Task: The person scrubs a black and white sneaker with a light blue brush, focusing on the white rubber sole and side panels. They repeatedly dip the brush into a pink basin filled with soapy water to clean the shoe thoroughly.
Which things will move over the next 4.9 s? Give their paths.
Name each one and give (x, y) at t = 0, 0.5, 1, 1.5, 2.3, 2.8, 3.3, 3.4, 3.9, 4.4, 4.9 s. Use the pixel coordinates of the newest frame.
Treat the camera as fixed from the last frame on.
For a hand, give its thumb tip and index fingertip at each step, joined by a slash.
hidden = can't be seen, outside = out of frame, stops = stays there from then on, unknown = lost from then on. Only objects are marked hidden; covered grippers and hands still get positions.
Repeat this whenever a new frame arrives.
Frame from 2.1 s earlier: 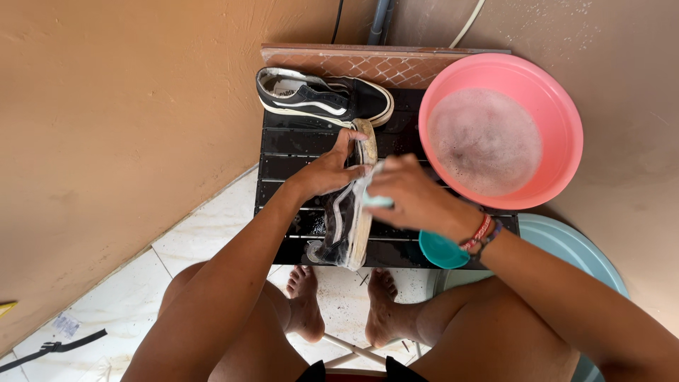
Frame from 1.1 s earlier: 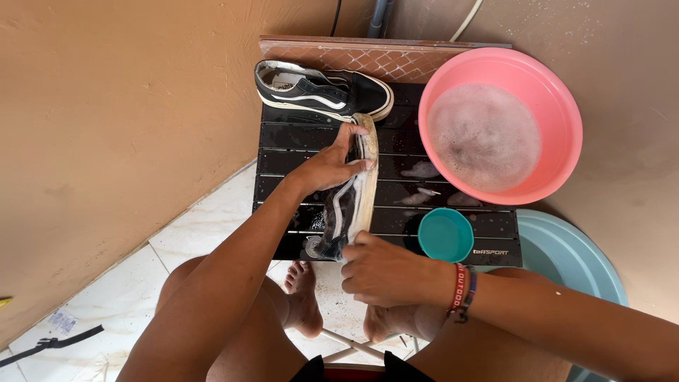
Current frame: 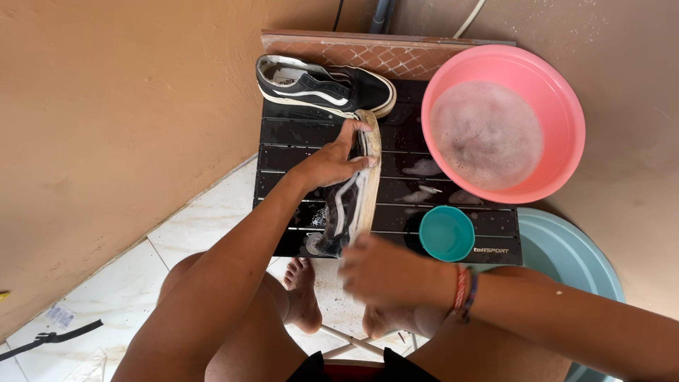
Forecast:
light blue scrub brush: (359, 275) (359, 253) (358, 232) (361, 276) (362, 238) (352, 256) (364, 228) (363, 227) (366, 223) (358, 260) (368, 228)
left hand: (375, 156)/(369, 129) (373, 154)/(369, 130) (376, 156)/(371, 131) (375, 155)/(371, 127) (375, 155)/(372, 131) (374, 154)/(372, 130) (375, 155)/(371, 128) (377, 155)/(374, 129) (327, 247)/(328, 195) (339, 264)/(320, 237) (336, 255)/(324, 237)
right hand: (357, 294)/(357, 289) (347, 264)/(355, 258) (352, 247)/(359, 226) (369, 288)/(366, 269) (355, 261)/(357, 247) (351, 278)/(343, 263) (358, 240)/(349, 221) (357, 240)/(350, 221) (359, 237)/(354, 219) (364, 278)/(356, 270) (365, 243)/(359, 231)

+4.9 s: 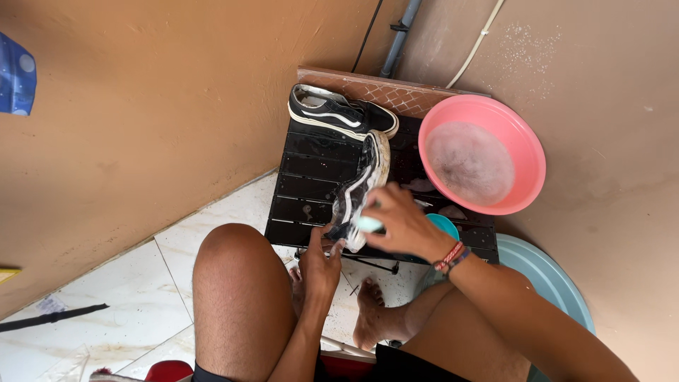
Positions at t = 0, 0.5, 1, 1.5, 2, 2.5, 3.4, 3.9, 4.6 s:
light blue scrub brush: (370, 220) (366, 216) (358, 236) (366, 217) (367, 220) (348, 254) (362, 236) (364, 234) (372, 201)
left hand: (341, 244)/(331, 229) (342, 242)/(327, 227) (341, 244)/(327, 230) (335, 239)/(382, 176) (348, 228)/(387, 180) (361, 215)/(387, 179) (357, 212)/(386, 182) (367, 179)/(382, 160) (380, 178)/(385, 148)
right hand: (367, 233)/(363, 222) (362, 227)/(359, 216) (354, 250)/(347, 239) (362, 225)/(363, 218) (368, 228)/(367, 220) (348, 274)/(347, 270) (360, 248)/(362, 240) (360, 246)/(356, 236) (366, 214)/(372, 206)

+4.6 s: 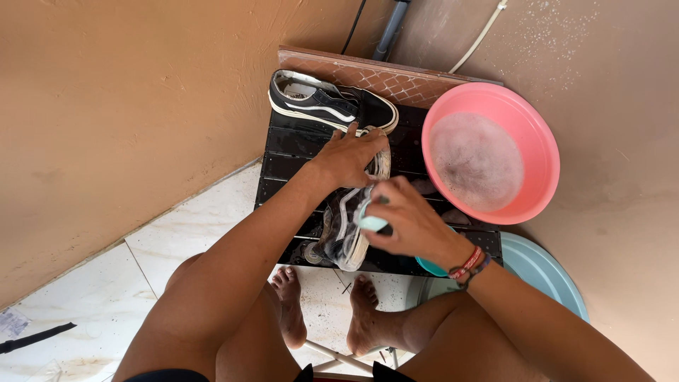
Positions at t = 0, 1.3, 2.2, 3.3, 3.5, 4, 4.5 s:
light blue scrub brush: (371, 218) (366, 246) (364, 250) (368, 229) (371, 211) (364, 212) (383, 183)
left hand: (378, 185)/(385, 149) (374, 174)/(380, 140) (369, 169)/(375, 140) (368, 168)/(374, 140) (369, 169)/(373, 141) (372, 157)/(378, 140) (377, 154)/(381, 139)
right hand: (365, 234)/(372, 223) (364, 266)/(363, 256) (361, 275)/(365, 266) (358, 246)/(363, 242) (361, 230)/(370, 223) (358, 229)/(364, 212) (379, 198)/(385, 187)

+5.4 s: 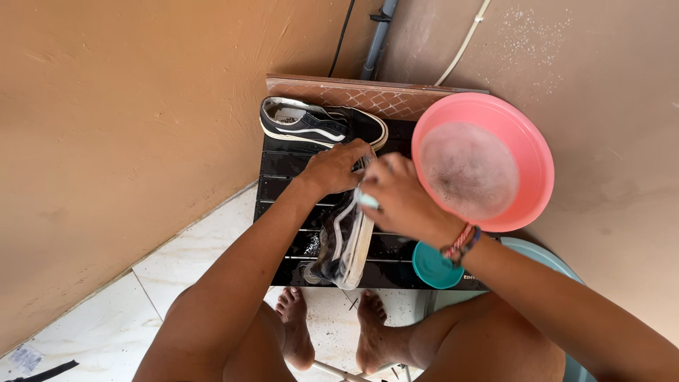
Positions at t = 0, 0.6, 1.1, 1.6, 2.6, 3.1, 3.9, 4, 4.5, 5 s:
light blue scrub brush: (367, 196) (348, 297) (357, 304) (356, 271) (359, 231) (360, 229) (370, 195) (375, 183) (378, 171) (374, 180)
right hand: (364, 208)/(368, 197) (351, 311)/(344, 295) (358, 316)/(354, 304) (363, 285)/(354, 267) (353, 239)/(360, 228) (351, 239)/(359, 224) (354, 207)/(375, 191) (360, 190)/(380, 181) (365, 179)/(385, 171) (364, 191)/(379, 179)

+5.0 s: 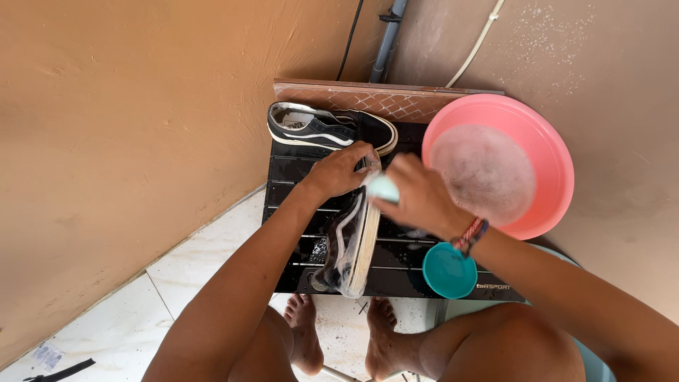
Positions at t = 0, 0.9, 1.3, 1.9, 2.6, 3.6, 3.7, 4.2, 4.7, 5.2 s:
light blue scrub brush: (382, 188) (384, 178) (381, 173) (384, 176) (366, 268) (487, 182) (486, 187) (486, 184) (501, 195) (380, 206)
left hand: (372, 168)/(375, 161) (367, 163)/(375, 162) (356, 167)/(376, 161) (359, 172)/(383, 157) (362, 171)/(375, 163) (380, 204)/(379, 165) (379, 207)/(379, 165) (373, 215)/(376, 164) (377, 224)/(377, 164) (374, 226)/(380, 156)
right hand: (372, 199)/(388, 187) (374, 189)/(392, 175) (370, 186)/(388, 169) (373, 189)/(391, 171) (355, 284)/(365, 262) (475, 177)/(488, 172) (470, 185)/(488, 176) (480, 171)/(486, 176) (475, 185)/(513, 193) (377, 220)/(372, 193)

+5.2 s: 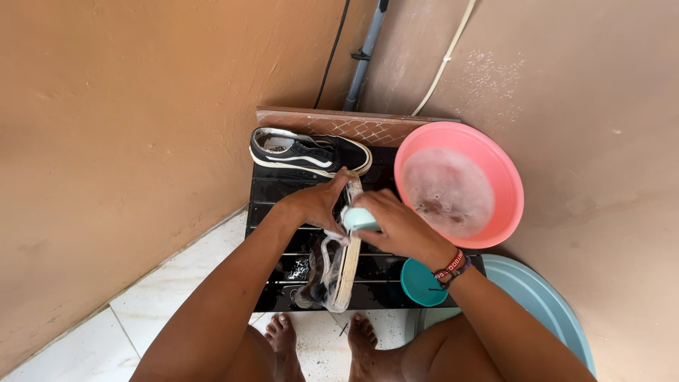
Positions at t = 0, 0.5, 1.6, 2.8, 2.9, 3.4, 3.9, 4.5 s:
light blue scrub brush: (360, 220) (361, 207) (341, 301) (344, 294) (346, 302) (355, 252) (351, 250) (337, 291)
left hand: (355, 240)/(357, 176) (353, 192)/(357, 183) stops
right hand: (357, 233)/(352, 208) (351, 221)/(361, 208) (337, 327)/(338, 306) (342, 315)/(340, 296) (344, 324)/(342, 307) (349, 271)/(357, 253) (343, 266)/(353, 252) (334, 310)/(334, 293)

